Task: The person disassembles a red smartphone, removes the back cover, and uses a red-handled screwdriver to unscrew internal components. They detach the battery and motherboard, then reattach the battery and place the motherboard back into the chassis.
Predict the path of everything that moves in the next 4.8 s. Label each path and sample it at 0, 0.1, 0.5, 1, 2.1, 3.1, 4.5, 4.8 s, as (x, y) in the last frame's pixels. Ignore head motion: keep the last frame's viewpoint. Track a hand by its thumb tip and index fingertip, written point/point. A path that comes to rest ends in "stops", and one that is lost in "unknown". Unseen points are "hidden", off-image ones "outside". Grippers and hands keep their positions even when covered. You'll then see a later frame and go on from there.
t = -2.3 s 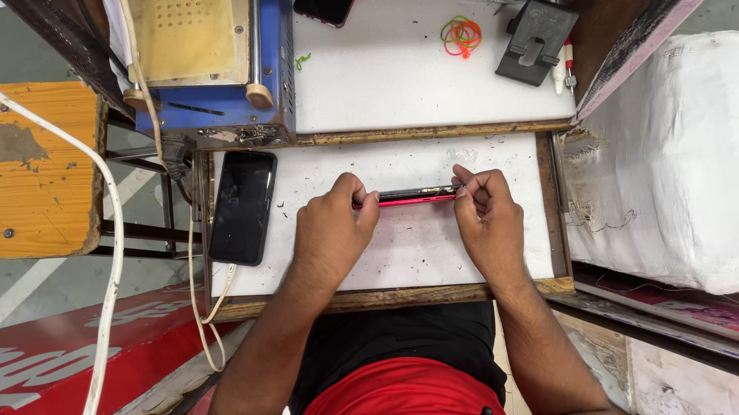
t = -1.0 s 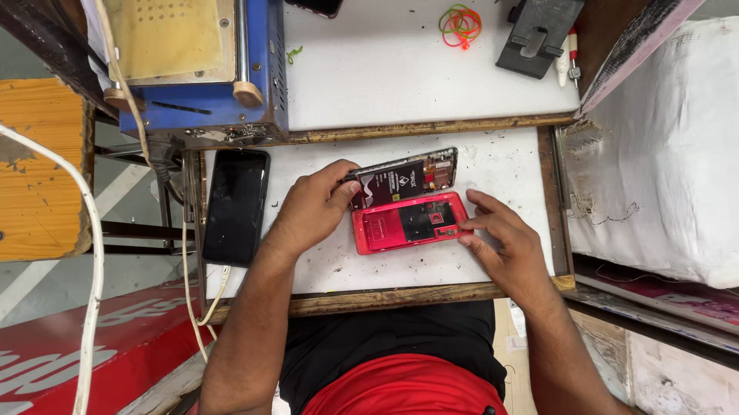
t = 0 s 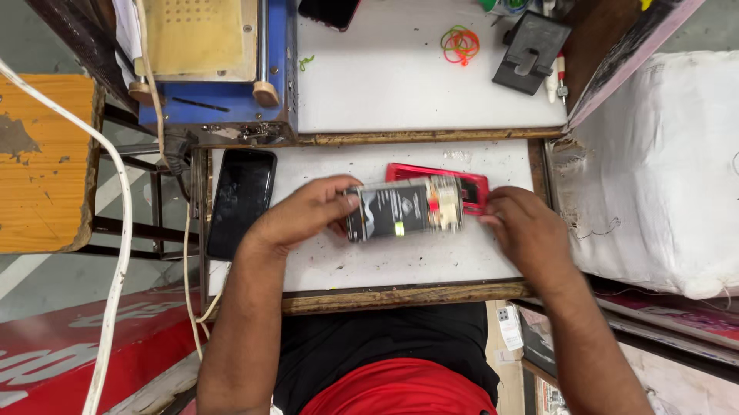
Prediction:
red phone back cover: (439, 184) (455, 187) (404, 129) (405, 187) stops
phone chassis with battery: (403, 209) (411, 232) (413, 257) (407, 248) (433, 289) (435, 254) stops
red-handled screwdriver: (561, 76) (561, 76) (561, 76) (561, 76) (561, 76) (557, 88) (576, 29) (588, 28)
black phone stand: (530, 53) (530, 53) (530, 53) (530, 53) (530, 53) (530, 53) (525, 42) (530, 79)
small red fingerprint sensor with flex cable: (433, 204) (441, 233) (439, 254) (430, 235) (414, 250) stops
left hand: (357, 199)/(367, 204) (367, 215)/(377, 221) (387, 238)/(395, 244) (369, 238)/(376, 223) (394, 289)/(374, 272) (634, 145)/(635, 133) (656, 26)/(628, 3) (673, 7)/outside
right hand: (479, 217)/(491, 210) (503, 205)/(514, 201) (457, 143)/(468, 136) (457, 199)/(460, 189) (509, 216)/(500, 209) (524, 193)/(509, 194) (480, 162)/(482, 165) (490, 160)/(471, 155)

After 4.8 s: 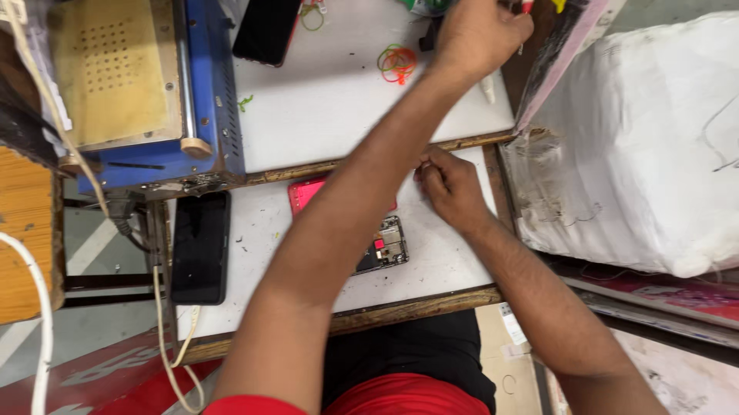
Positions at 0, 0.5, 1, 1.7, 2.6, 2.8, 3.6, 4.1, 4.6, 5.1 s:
red-handled screwdriver: (525, 14) (345, 193) (387, 216) (349, 181) (346, 217) (350, 218) hidden hidden hidden hidden
left hand: outside (354, 224)/(330, 152) (382, 228)/(376, 193) (364, 202)/(343, 161) (356, 221)/(350, 191) (359, 223)/(353, 195) (362, 231)/(374, 207) (365, 232)/(368, 209) (368, 234)/(363, 218) (372, 233)/(366, 211)
right hand: (428, 161)/(410, 159) (423, 181)/(412, 177) (414, 190)/(405, 184) (416, 189)/(404, 185) (412, 190)/(401, 187) (413, 192)/(403, 187) (373, 235)/(372, 222) (393, 204)/(379, 200) (389, 214)/(378, 206) (395, 219)/(382, 209)

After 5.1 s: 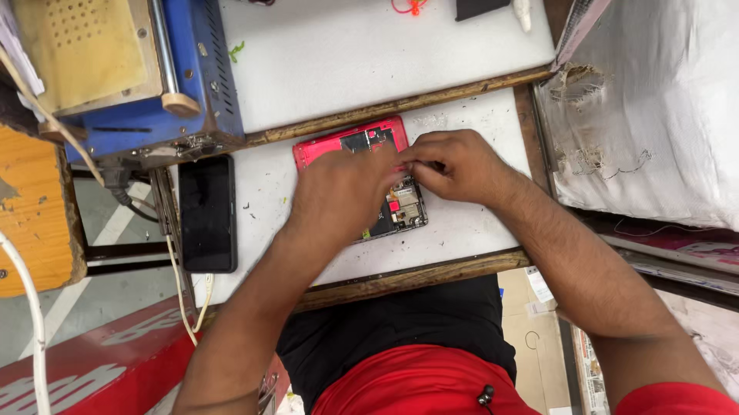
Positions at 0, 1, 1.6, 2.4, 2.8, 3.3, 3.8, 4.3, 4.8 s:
red-handled screwdriver: hidden hidden (370, 173) (290, 138) (358, 183) (375, 202) (375, 198) (323, 160) (388, 211)
small red fingerprint sensor with flex cable: (394, 206) (394, 206) (394, 206) (394, 206) (394, 206) (387, 203) (364, 180) (340, 156) (340, 156)
left hand: (393, 184)/(386, 160) (385, 182)/(397, 155) (374, 182)/(375, 156) (310, 136)/(288, 108) (374, 190)/(372, 162) (374, 212)/(373, 184) (369, 200)/(376, 185) (334, 162)/(327, 136) (401, 220)/(385, 189)
right hand: (417, 168)/(404, 159) (406, 176)/(403, 167) (399, 181)/(392, 172) (349, 156)/(351, 144) (387, 114)/(382, 106) (402, 118)/(391, 110) (399, 121)/(392, 113) (398, 119)/(395, 115) (408, 144)/(400, 136)

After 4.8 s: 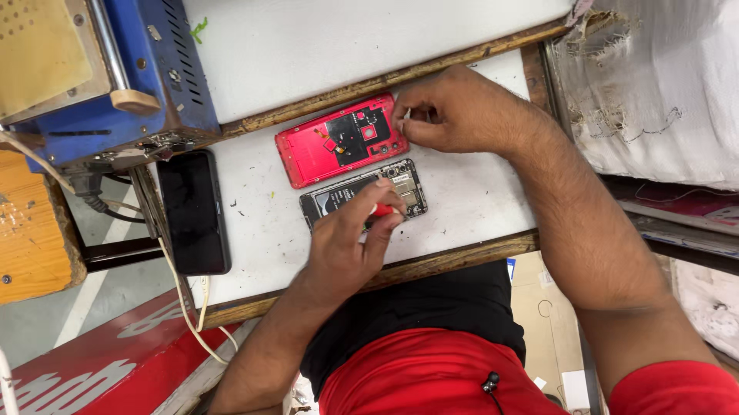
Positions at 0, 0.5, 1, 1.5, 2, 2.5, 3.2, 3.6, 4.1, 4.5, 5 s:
red-handled screwdriver: (385, 210) (397, 207) (400, 210) hidden hidden hidden hidden hidden hidden hidden (304, 170)
left hand: (400, 218)/(380, 187) (412, 211)/(395, 189) (415, 213)/(399, 194) (418, 222)/(422, 207) (433, 228)/(425, 222) (424, 226)/(428, 204) (428, 245)/(444, 229) (430, 224)/(429, 205) (432, 230)/(429, 214) (426, 229)/(434, 205) (319, 170)/(245, 124)
right hand: (405, 130)/(395, 120) (423, 143)/(438, 150) (424, 145)/(431, 147) (425, 147)/(429, 147) (426, 147)/(435, 150) (426, 148)/(431, 150) (427, 146)/(435, 148) (429, 149)/(442, 148) (430, 150)/(437, 152) (430, 149)/(435, 153) (432, 152)/(443, 155)

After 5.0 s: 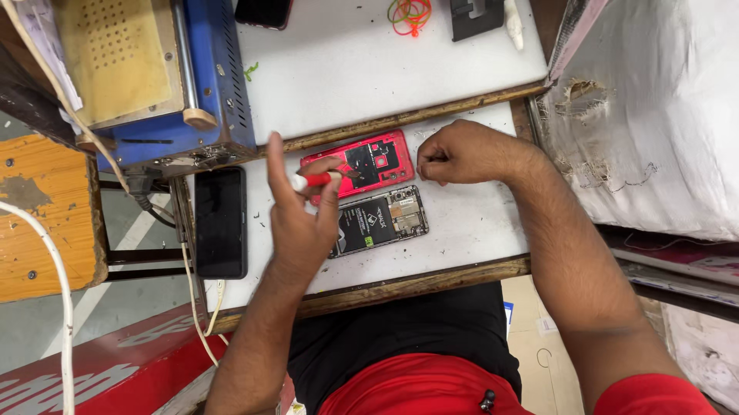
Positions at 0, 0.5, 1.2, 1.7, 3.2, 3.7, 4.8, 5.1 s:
red-handled screwdriver: (321, 179) (291, 166) (399, 232) (396, 231) (429, 253) (407, 234) stops
left hand: (334, 180)/(278, 137) (301, 168)/(299, 156) (412, 238)/(396, 209) (409, 233)/(395, 211) (426, 268)/(442, 256) (414, 241)/(404, 222) stops
right hand: (430, 176)/(439, 179) (429, 176)/(437, 179) (426, 175)/(436, 179) (425, 175)/(436, 180) (416, 196)/(429, 185) (417, 207)/(438, 189) stops

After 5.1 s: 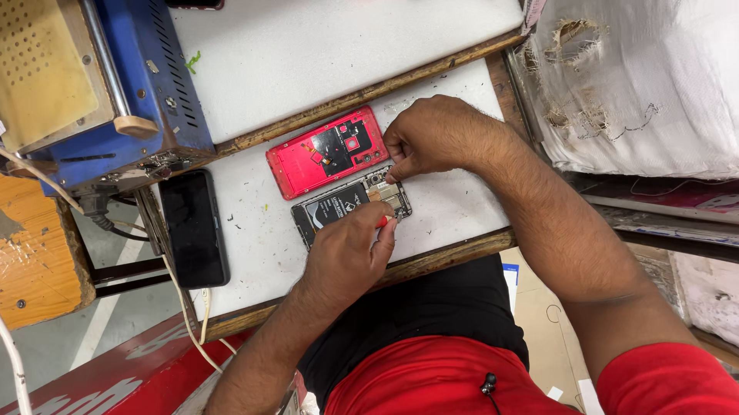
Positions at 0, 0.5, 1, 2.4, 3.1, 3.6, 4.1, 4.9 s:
red-handled screwdriver: (383, 221) (407, 230) hidden hidden hidden hidden (330, 192) (236, 155)
left hand: (396, 222)/(381, 205) (409, 245)/(424, 232) (406, 216)/(413, 197) (392, 240)/(415, 222) (411, 224)/(399, 207) (400, 226)/(402, 213) (345, 197)/(308, 153) (240, 161)/(247, 148)
right hand: (396, 184)/(416, 162) (393, 186)/(413, 163) (397, 179)/(413, 160) (395, 181)/(414, 162) (399, 179)/(416, 161) (397, 181)/(418, 160) (396, 178)/(415, 160) (392, 160)/(405, 153)

